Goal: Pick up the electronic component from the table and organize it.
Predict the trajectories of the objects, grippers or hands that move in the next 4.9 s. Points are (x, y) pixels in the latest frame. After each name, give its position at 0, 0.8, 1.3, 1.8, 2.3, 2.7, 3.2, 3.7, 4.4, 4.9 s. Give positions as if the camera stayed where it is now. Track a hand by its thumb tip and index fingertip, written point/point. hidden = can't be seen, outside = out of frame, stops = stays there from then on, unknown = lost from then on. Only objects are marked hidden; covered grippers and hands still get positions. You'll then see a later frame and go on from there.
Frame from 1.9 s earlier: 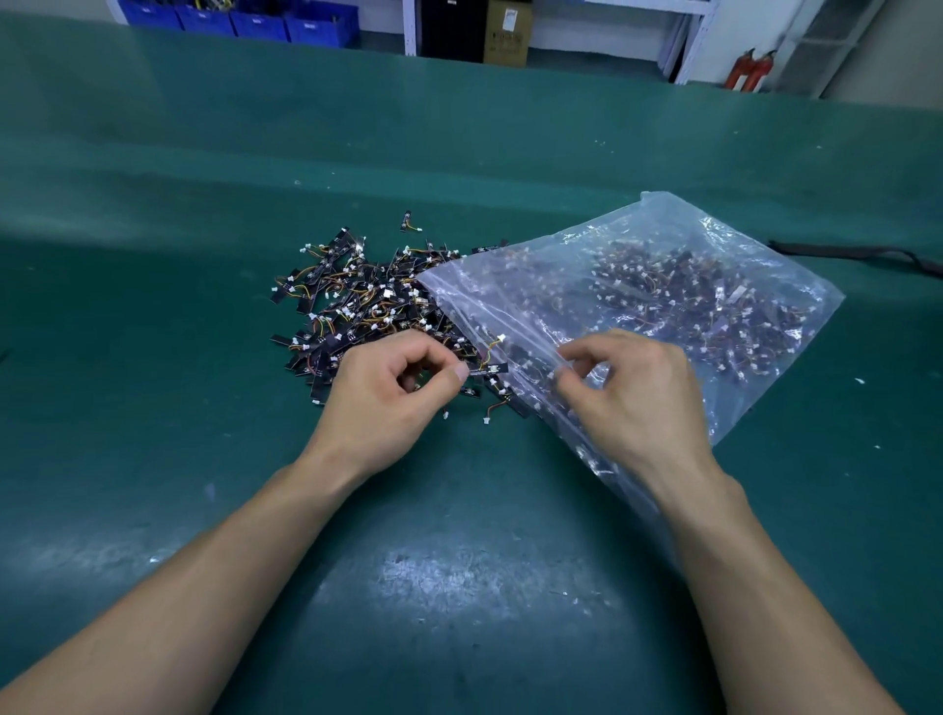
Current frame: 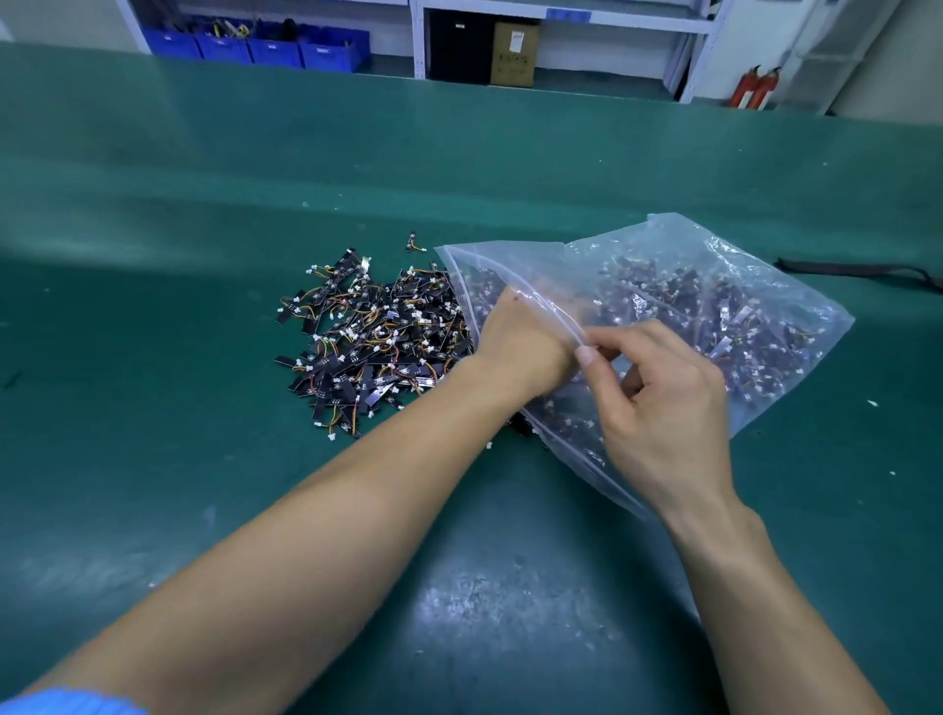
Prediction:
small black circuit strip with wire: hidden (462, 412) (474, 393) (489, 390) (487, 385) (493, 395) (496, 392) (493, 394) (493, 389) (493, 384)
left hand: (561, 333)/(567, 342) (465, 412)/(447, 410) (456, 391)/(447, 400) (469, 390)/(462, 371) (466, 381)/(462, 387) (475, 390)/(474, 396) (476, 391)/(484, 389) (475, 389)/(478, 399) (475, 389)/(478, 394) (478, 387)/(482, 382)
right hand: (588, 348)/(584, 338) (513, 392)/(513, 392) (490, 404)/(497, 394) (502, 400)/(496, 410) (506, 393)/(499, 397) (512, 396)/(506, 409) (515, 390)/(509, 408) (508, 390)/(502, 403) (504, 394)/(502, 397) (505, 399)/(503, 387)

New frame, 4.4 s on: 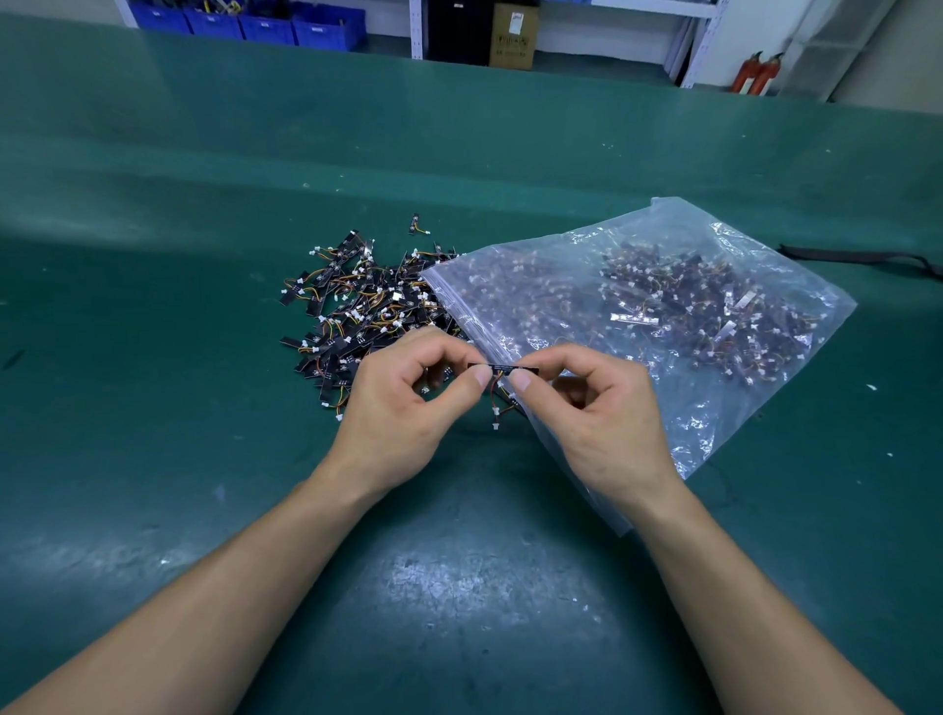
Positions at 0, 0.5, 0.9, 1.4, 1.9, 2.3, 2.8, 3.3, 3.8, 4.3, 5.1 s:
right hand: (514, 374)/(512, 377) (515, 378)/(513, 366) (517, 374)/(513, 368) (518, 374)/(514, 365) (515, 377)/(516, 358) (518, 373)/(516, 371) (520, 374)/(517, 376) (522, 374)/(517, 384) (519, 376)/(512, 387) (522, 375)/(515, 391) (520, 381)/(516, 397)

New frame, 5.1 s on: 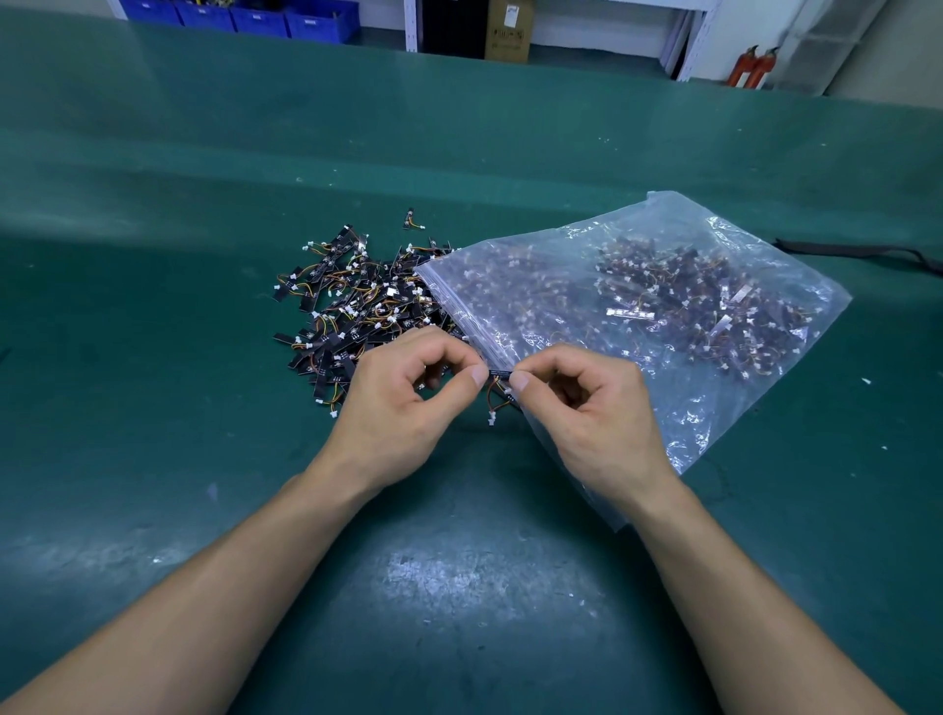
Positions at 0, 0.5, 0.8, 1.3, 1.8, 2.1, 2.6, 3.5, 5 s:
clear plastic zip bag of components: (642, 318) (642, 318) (642, 318) (642, 318) (642, 318) (642, 318) (642, 318) (642, 318) (665, 313)
left hand: (479, 369)/(481, 381) (482, 369)/(484, 379) (482, 371)/(484, 381) (484, 369)/(486, 377) (483, 372)/(487, 378) (488, 370)/(493, 367) (481, 364)/(486, 361) (485, 376)/(482, 372) (570, 314)/(551, 317)
right hand: (515, 376)/(512, 392) (518, 372)/(511, 387) (517, 372)/(514, 387) (516, 371)/(510, 383) (519, 375)/(514, 388) (519, 371)/(514, 380) (512, 375)/(510, 365) (513, 374)/(511, 377) (597, 333)/(593, 317)

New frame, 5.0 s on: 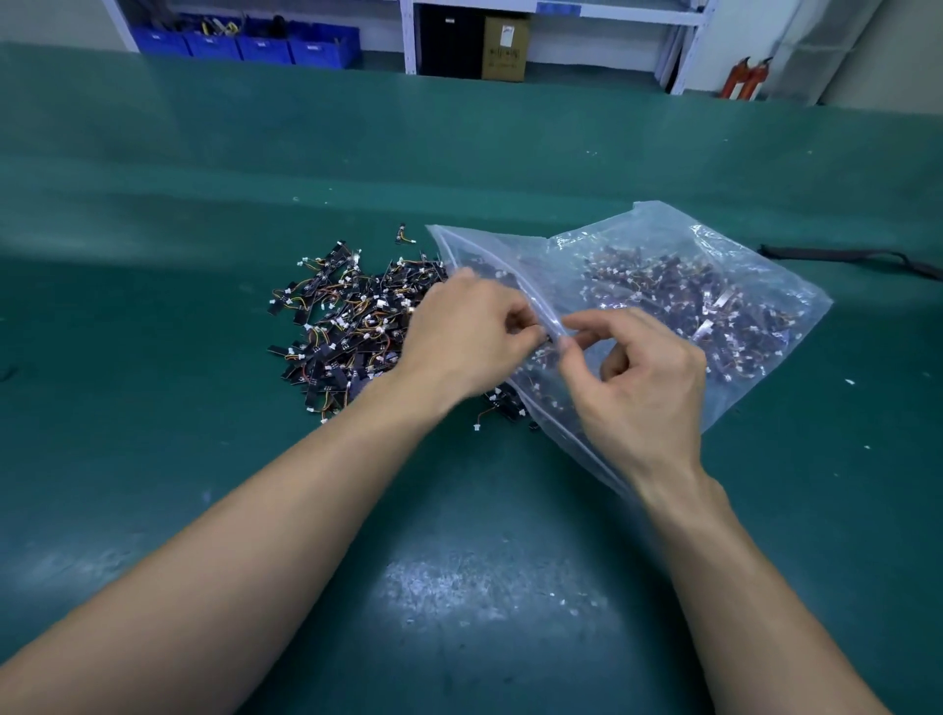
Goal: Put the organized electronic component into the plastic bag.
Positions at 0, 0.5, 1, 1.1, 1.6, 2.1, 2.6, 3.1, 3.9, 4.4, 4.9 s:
clear plastic zip bag of components: (631, 318) (620, 324) (605, 328) stops
small black circuit strip with wire: (504, 407) (504, 407) (497, 417) (482, 420) (480, 403) (506, 366) (492, 368) stops
left hand: (549, 321)/(531, 325) (478, 334)/(485, 325) (476, 408)/(469, 415) (456, 409)/(449, 418) (442, 402)/(441, 412) (439, 348)/(462, 356) (467, 370)/(467, 382) (467, 367)/(467, 367) (464, 356)/(466, 354) stops
right hand: (571, 339)/(567, 324) (555, 344)/(553, 331) (521, 373)/(522, 356) (523, 371)/(523, 357) (464, 445)/(476, 390) (503, 369)/(499, 379) (519, 357)/(505, 366) (515, 357)/(500, 351) (498, 366)/(501, 354) (491, 378)/(499, 355) (499, 375)/(501, 357)

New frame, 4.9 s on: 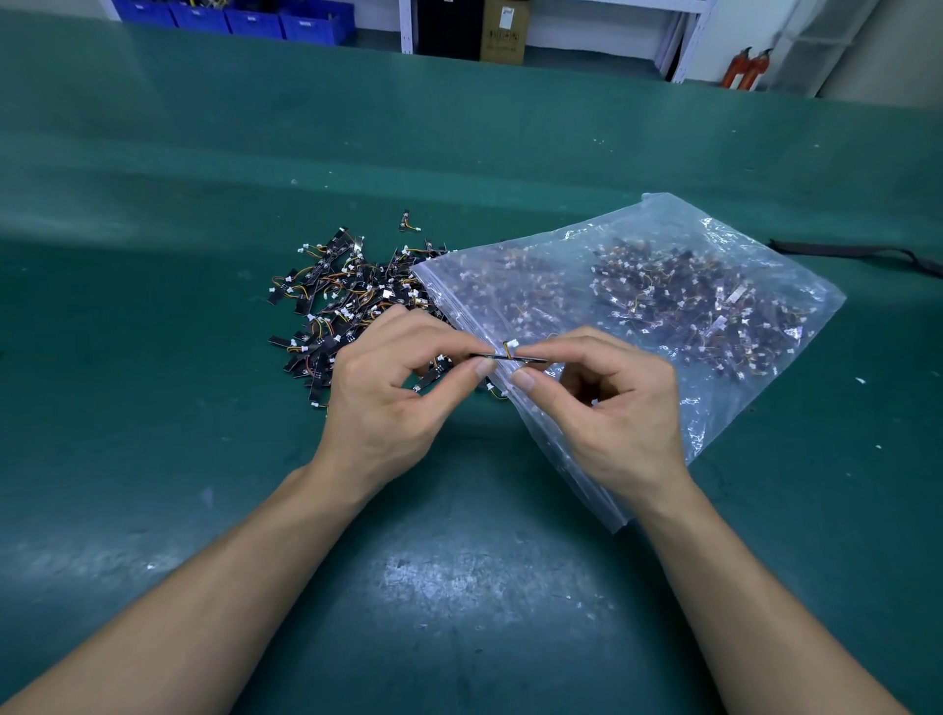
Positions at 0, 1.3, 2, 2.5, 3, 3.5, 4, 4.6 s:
left hand: (482, 351)/(485, 349) (495, 357)/(496, 351) (491, 359)/(491, 355) (486, 359)/(486, 357) (484, 359)/(487, 360) (483, 363)/(483, 365) stops
right hand: (517, 372)/(520, 353) (515, 371)/(520, 360) (514, 373)/(518, 356) (520, 370)/(519, 359) (516, 375)/(518, 362) (517, 368)/(518, 361) (515, 362)/(518, 362) (519, 369)/(515, 373)

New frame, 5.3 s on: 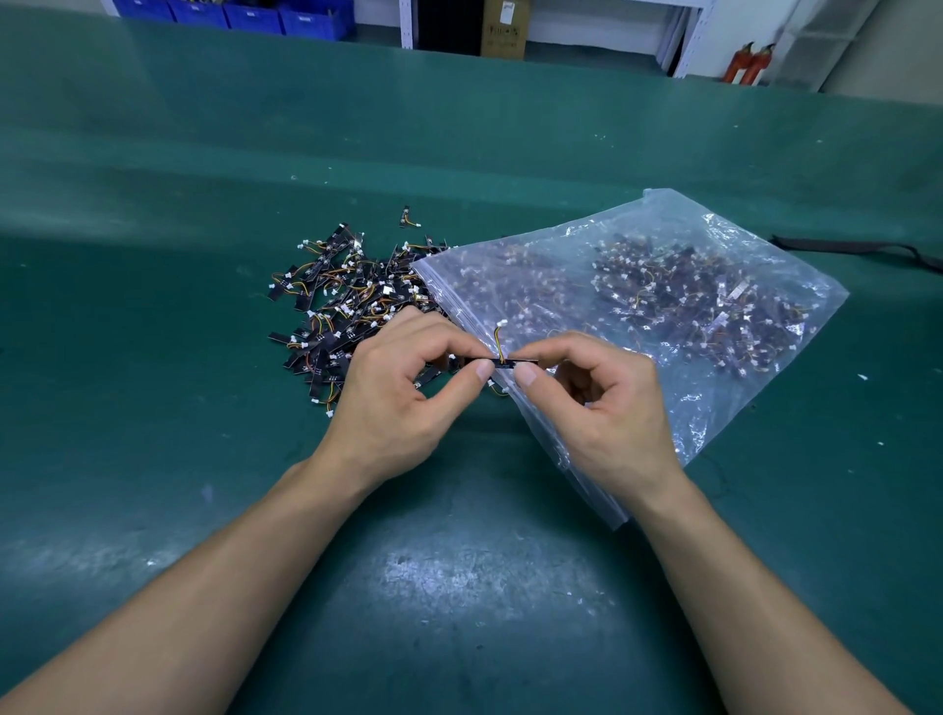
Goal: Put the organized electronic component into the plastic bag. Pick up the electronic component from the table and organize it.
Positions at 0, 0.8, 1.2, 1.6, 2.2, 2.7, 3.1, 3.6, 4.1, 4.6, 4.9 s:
clear plastic zip bag of components: (637, 317) (637, 317) (637, 317) (637, 317) (637, 317) (647, 320) (656, 315) (659, 318) (640, 318) stops
small black circuit strip with wire: (502, 363) (507, 360) (504, 367) (503, 366) (498, 348) (519, 385) (554, 345) hidden hidden hidden hidden
left hand: (483, 356)/(485, 363) (486, 358)/(491, 359) (482, 361)/(484, 369) (483, 361)/(483, 372) (474, 353)/(475, 357) (493, 380)/(492, 384) (545, 332)/(530, 340) (572, 316)/(547, 333) (454, 357)/(452, 356) (492, 388)/(483, 371) (464, 370)/(469, 371)
right hand: (518, 369)/(513, 369) (520, 360)/(517, 364) (518, 368)/(511, 377) (517, 369)/(510, 376) (532, 387)/(533, 361) (561, 350)/(560, 347) (582, 326)/(575, 324) (587, 327)/(576, 322) (535, 374)/(536, 366) (528, 378)/(535, 368) (530, 373)/(531, 371)

